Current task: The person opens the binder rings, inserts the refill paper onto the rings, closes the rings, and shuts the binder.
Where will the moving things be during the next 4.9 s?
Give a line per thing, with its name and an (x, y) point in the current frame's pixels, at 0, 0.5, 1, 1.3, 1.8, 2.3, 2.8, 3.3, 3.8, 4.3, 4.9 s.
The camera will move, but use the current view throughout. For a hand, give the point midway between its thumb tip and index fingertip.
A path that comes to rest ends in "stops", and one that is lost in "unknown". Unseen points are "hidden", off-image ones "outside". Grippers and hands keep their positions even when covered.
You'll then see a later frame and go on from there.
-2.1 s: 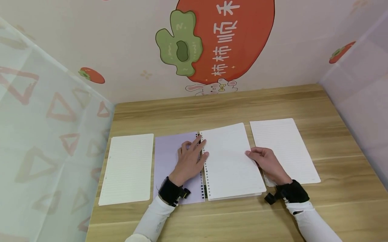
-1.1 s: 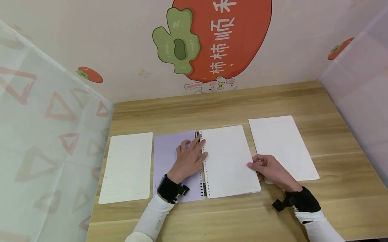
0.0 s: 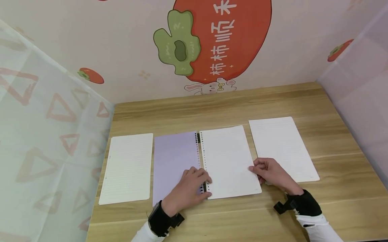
white punched refill sheet: (282, 149) (282, 149) (282, 149) (282, 149) (282, 149) (282, 149) (283, 150) (283, 149) (285, 147) (282, 144) (255, 155)
left hand: (209, 190) (209, 193) (210, 193) (219, 181) (254, 170) unknown
right hand: (249, 172) (258, 165) (280, 153) (293, 148) (297, 149) (299, 149) (302, 146) (303, 146) (300, 149) (295, 150) (272, 154)

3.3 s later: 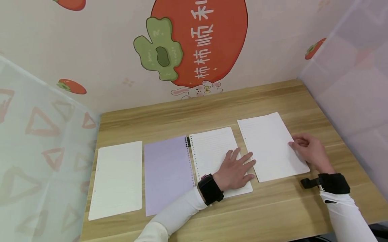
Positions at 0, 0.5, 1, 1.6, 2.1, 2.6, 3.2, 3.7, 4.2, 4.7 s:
white punched refill sheet: (271, 146) (272, 144) (269, 141) (244, 154) (233, 158) (223, 160) (219, 161) stops
left hand: (252, 169) (252, 166) (237, 147) (217, 147) (204, 150) (188, 152) (190, 154) stops
right hand: (289, 141) (287, 144) (282, 146) (260, 152) (249, 150) (239, 152) (234, 152) stops

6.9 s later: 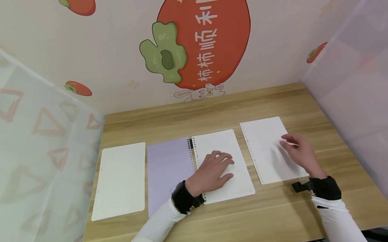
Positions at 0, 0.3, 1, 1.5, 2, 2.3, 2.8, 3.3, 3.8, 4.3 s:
white punched refill sheet: (272, 149) (272, 149) (273, 149) (273, 148) (275, 147) (271, 146) (257, 151) (240, 156) (229, 161) (223, 162)
left hand: (230, 171) (250, 175) (256, 175) (256, 175) (255, 168) (244, 153) (231, 146) (214, 149) (202, 152) (191, 155)
right hand: (280, 140) (289, 142) (293, 141) (292, 143) (292, 145) (289, 146) (274, 150) (256, 152) (244, 152) (237, 152)

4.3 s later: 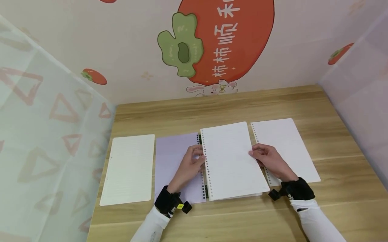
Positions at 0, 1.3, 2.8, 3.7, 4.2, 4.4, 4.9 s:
left hand: (201, 151) (203, 153) (211, 189) (211, 195) (212, 195) (212, 195) (243, 171)
right hand: (248, 152) (246, 155) (248, 154) (249, 155) (262, 149) (275, 146) (304, 144)

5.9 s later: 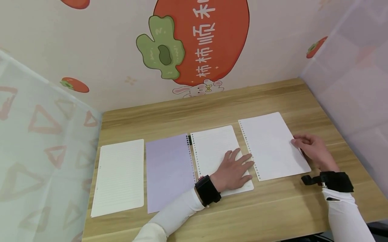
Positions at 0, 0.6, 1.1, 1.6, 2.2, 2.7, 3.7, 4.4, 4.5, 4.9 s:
white punched refill sheet: (272, 145) (272, 143) (263, 147) (243, 153) (224, 157) (220, 159) stops
left hand: (250, 170) (245, 155) (233, 142) (217, 142) (199, 147) (192, 154) (195, 148) (194, 153) (194, 157) (198, 176)
right hand: (291, 140) (289, 144) (280, 149) (261, 150) (240, 147) (235, 149) stops

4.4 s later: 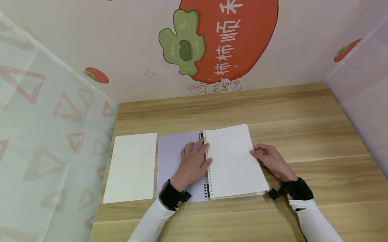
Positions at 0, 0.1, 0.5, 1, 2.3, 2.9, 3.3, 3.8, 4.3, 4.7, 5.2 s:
left hand: (207, 152) (207, 157) (209, 176) (212, 191) (212, 189) (146, 159) (112, 161) (110, 160) (108, 162) stops
right hand: (249, 152) (249, 152) (249, 153) (249, 153) (242, 141) (178, 156) (153, 179) (153, 182) stops

